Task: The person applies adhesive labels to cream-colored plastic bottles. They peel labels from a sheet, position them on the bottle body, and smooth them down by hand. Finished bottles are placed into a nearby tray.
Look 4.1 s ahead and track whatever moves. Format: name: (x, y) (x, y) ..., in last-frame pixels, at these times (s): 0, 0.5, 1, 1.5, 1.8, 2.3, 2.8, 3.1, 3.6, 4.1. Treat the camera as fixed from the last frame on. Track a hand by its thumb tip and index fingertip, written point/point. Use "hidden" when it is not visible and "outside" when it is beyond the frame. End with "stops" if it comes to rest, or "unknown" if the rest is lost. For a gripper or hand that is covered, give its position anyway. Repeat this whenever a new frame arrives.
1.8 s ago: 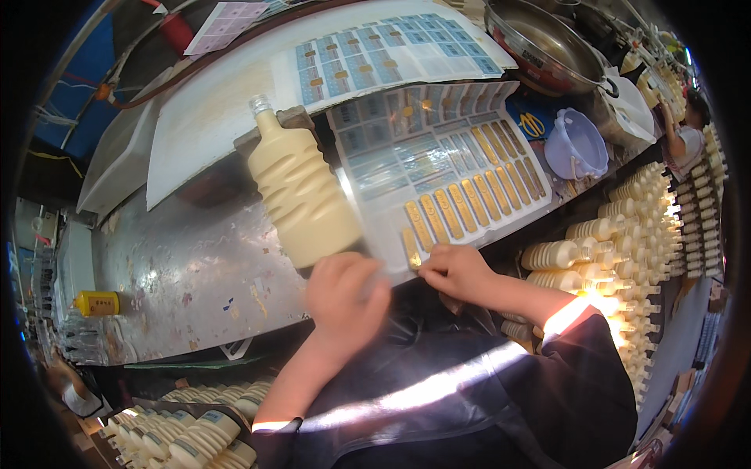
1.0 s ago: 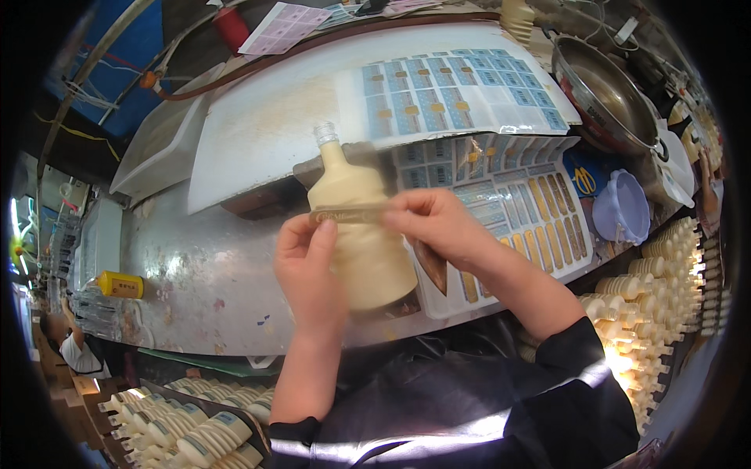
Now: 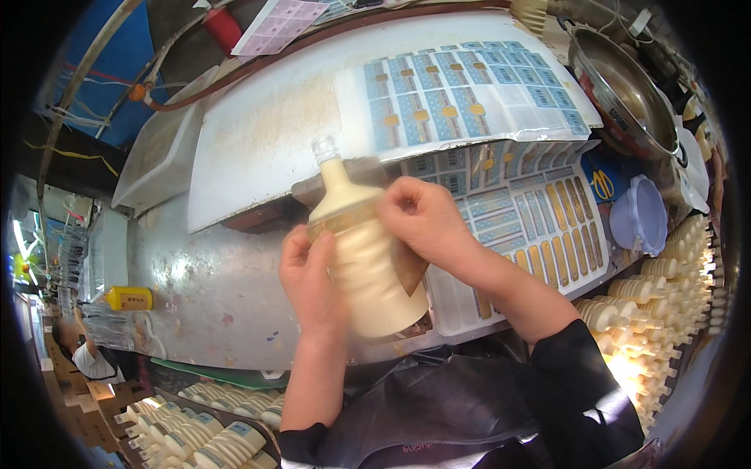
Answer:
brown squeegee card: (410, 266) (403, 264) (419, 249) (411, 254) (411, 254) (417, 249) (412, 188) (415, 186) (413, 248) (417, 248)
left hand: (326, 234)/(323, 235) (323, 234)/(321, 232) (314, 230)/(311, 223) (338, 211)/(318, 201) unknown
right hand: (379, 206)/(385, 212) (377, 206)/(384, 214) (382, 197)/(383, 195) (370, 195)/(370, 189) (369, 200)/(371, 193) (371, 191)/(371, 188) (409, 159)/(395, 161) (414, 182)/(414, 162) (373, 200)/(379, 190) (374, 202)/(380, 188)

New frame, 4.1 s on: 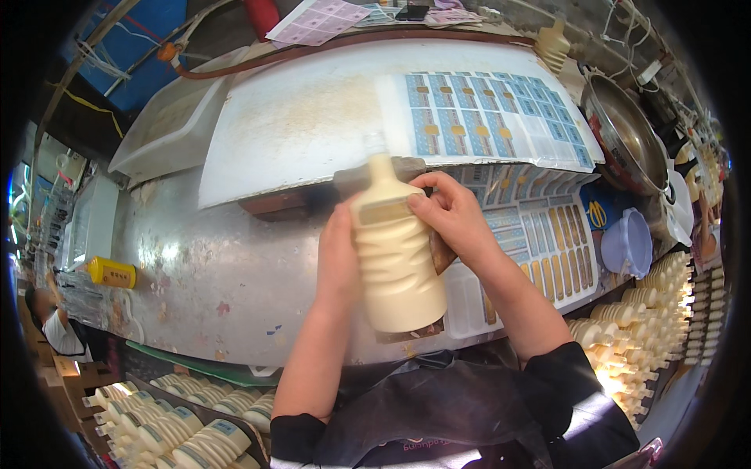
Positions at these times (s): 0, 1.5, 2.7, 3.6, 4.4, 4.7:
brown squeegee card: (441, 250) (438, 203) (413, 182) (417, 169) (437, 246) (439, 245)
left hand: (340, 202)/(366, 193) (351, 205)/(365, 197) (348, 205)/(367, 194) (361, 206)/(369, 195) (373, 202)/(357, 196) (371, 199)/(359, 194)
right hand: (410, 202)/(410, 191) (438, 199)/(440, 176) (421, 180)/(418, 152) (425, 173)/(423, 138) (402, 195)/(391, 207) (406, 192)/(394, 210)

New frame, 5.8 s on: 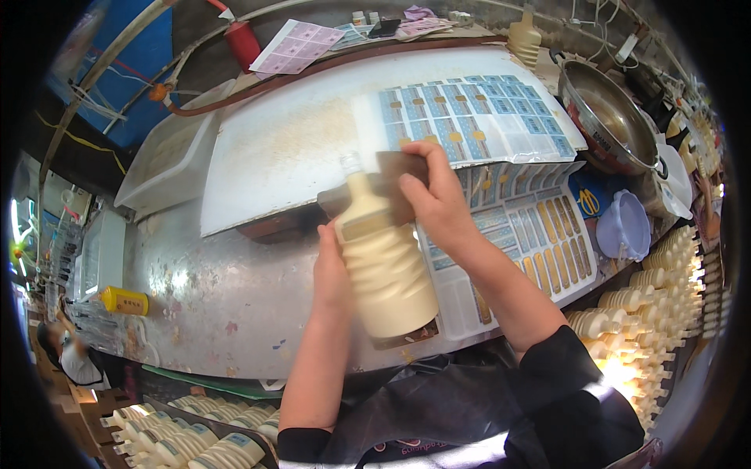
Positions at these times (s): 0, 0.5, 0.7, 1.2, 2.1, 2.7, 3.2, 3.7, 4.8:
cream ribbed bottle: (383, 258) (396, 286) (388, 258) (374, 261) (377, 253) stops
gold strip label: (366, 224) (367, 223) (368, 223) (362, 224) (362, 220) (371, 213) stops
brown squeegee card: (401, 176) (386, 176) (380, 176) (424, 176) (477, 206) (507, 225) (491, 280) (469, 334) (454, 336)
blue label with gold emblem: (475, 137) (475, 137) (475, 137) (475, 137) (475, 137) (478, 189) (395, 312) stops
left hand: (322, 223)/(351, 212) (328, 217)/(357, 203) (350, 221)/(352, 212) (326, 230)/(341, 223) (367, 307)/(344, 282) (389, 324)/(356, 296) (381, 307)/(349, 278) (364, 307)/(346, 279) (365, 308)/(347, 276)
right hand: (405, 178)/(405, 148) (330, 177)/(341, 184) (387, 181)/(383, 155) (435, 179)/(435, 150) (475, 190)/(475, 165) (487, 191)/(480, 182) (448, 310)/(427, 308) (441, 300)/(437, 271) (424, 292)/(414, 270)

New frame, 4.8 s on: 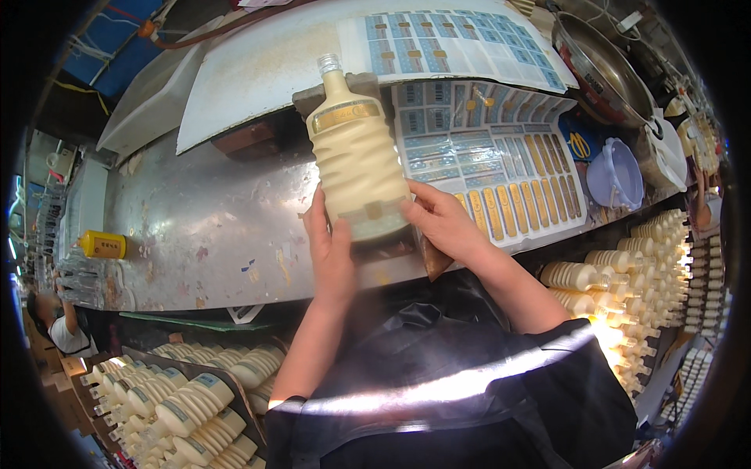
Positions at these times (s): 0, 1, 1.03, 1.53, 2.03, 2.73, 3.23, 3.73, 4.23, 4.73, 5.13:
gold strip label: (346, 115) (347, 115) (347, 115) (348, 114) (349, 110) (350, 113) (347, 115) (346, 116) (348, 115) (357, 106) (363, 100)
brown squeegee card: (434, 257) (432, 230) (432, 229) (430, 216) (422, 215) (406, 213) (426, 218) (422, 216) (377, 214) hidden hidden
blue label with gold emblem: (372, 216) (372, 216) (366, 218) (376, 214) (386, 210) (366, 216) (376, 215) (372, 215) (359, 221) (384, 207) (403, 205)
left hand: (338, 218)/(321, 188) (339, 216)/(321, 191) (336, 216)/(322, 191) (345, 221)/(330, 195) (373, 231)/(332, 192) (370, 238)/(330, 194) (334, 215)/(324, 191) (337, 212)/(322, 191) (345, 218)/(327, 190) (368, 226)/(335, 187) (374, 224)/(360, 183)
right hand: (401, 203)/(392, 184) (404, 222)/(391, 199) (399, 232)/(385, 211) (430, 204)/(433, 186) (391, 261)/(378, 248) (385, 232)/(384, 213) (430, 213)/(435, 186) (425, 209)/(427, 184) (389, 221)/(385, 202) (391, 246)/(380, 227) (386, 265)/(375, 249)

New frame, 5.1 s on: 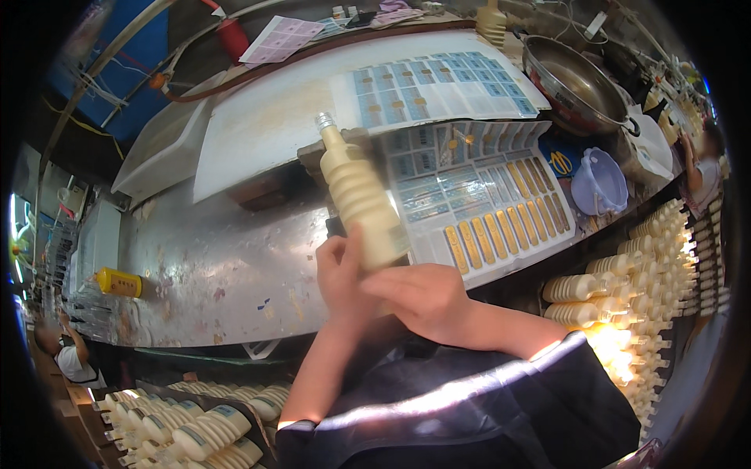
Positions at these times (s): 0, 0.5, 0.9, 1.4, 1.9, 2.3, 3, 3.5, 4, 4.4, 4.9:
cream ribbed bottle: (359, 199) (356, 196) (354, 200) (354, 200) (354, 200) (354, 200) (354, 200) (354, 200) (354, 200) (354, 197) (333, 201)
brown squeegee card: hidden hidden hidden hidden (399, 191) (408, 190) (386, 195) (396, 204) (438, 214) (483, 281) (474, 263)
gold strip label: (456, 250) (456, 250) (464, 261) (425, 231) (335, 157) (336, 159) (322, 150) (329, 149) (370, 161) (443, 262) (446, 255)
left hand: (374, 260)/(359, 225) (391, 270)/(404, 244) (416, 281)/(420, 267) (401, 233)/(411, 239) (311, 180)/(312, 185) (320, 179)/(320, 186) (319, 174)/(309, 165) (311, 172)/(314, 175) (315, 180)/(313, 180) (378, 261)/(323, 212) (319, 254)/(304, 225)
right hand: (385, 292)/(374, 278) (461, 284)/(461, 262) (462, 296)/(458, 280) (462, 262)/(439, 256) (374, 160)/(359, 159) (388, 158)/(373, 153) (343, 164)/(335, 155) (355, 159)/(357, 160) (400, 175)/(405, 178) (453, 257)/(463, 258) (453, 223)/(451, 219)

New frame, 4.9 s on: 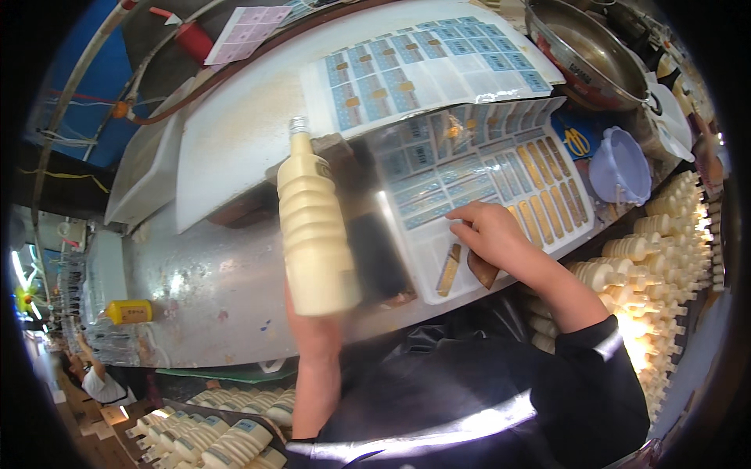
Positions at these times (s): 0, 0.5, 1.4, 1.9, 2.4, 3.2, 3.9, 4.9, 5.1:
cream ribbed bottle: (313, 227) (288, 233) (334, 224) stops
brown squeegee card: (482, 269) hidden hidden (478, 279) (469, 262) (489, 263) (484, 283) (388, 232) (388, 230)
narrow blue strip label: (428, 216) (428, 216) (428, 216) (425, 228) (416, 228) (447, 222) (420, 243) (326, 192) (329, 190)
left hand: (306, 288)/(290, 247) (260, 310)/(275, 251) (437, 269)/(429, 256) (439, 264)/(433, 251) (453, 272)/(453, 259) (431, 224)/(440, 222) (410, 272)/(408, 265) (286, 200)/(286, 189) (292, 197)/(292, 186)
right hand: (457, 226)/(454, 218) (458, 243)/(446, 215) (467, 245)/(452, 218) (458, 245)/(445, 224) (439, 226)/(439, 222) (454, 222)/(452, 212) (424, 234)/(430, 229) (347, 175)/(353, 178) (347, 174)/(353, 177)

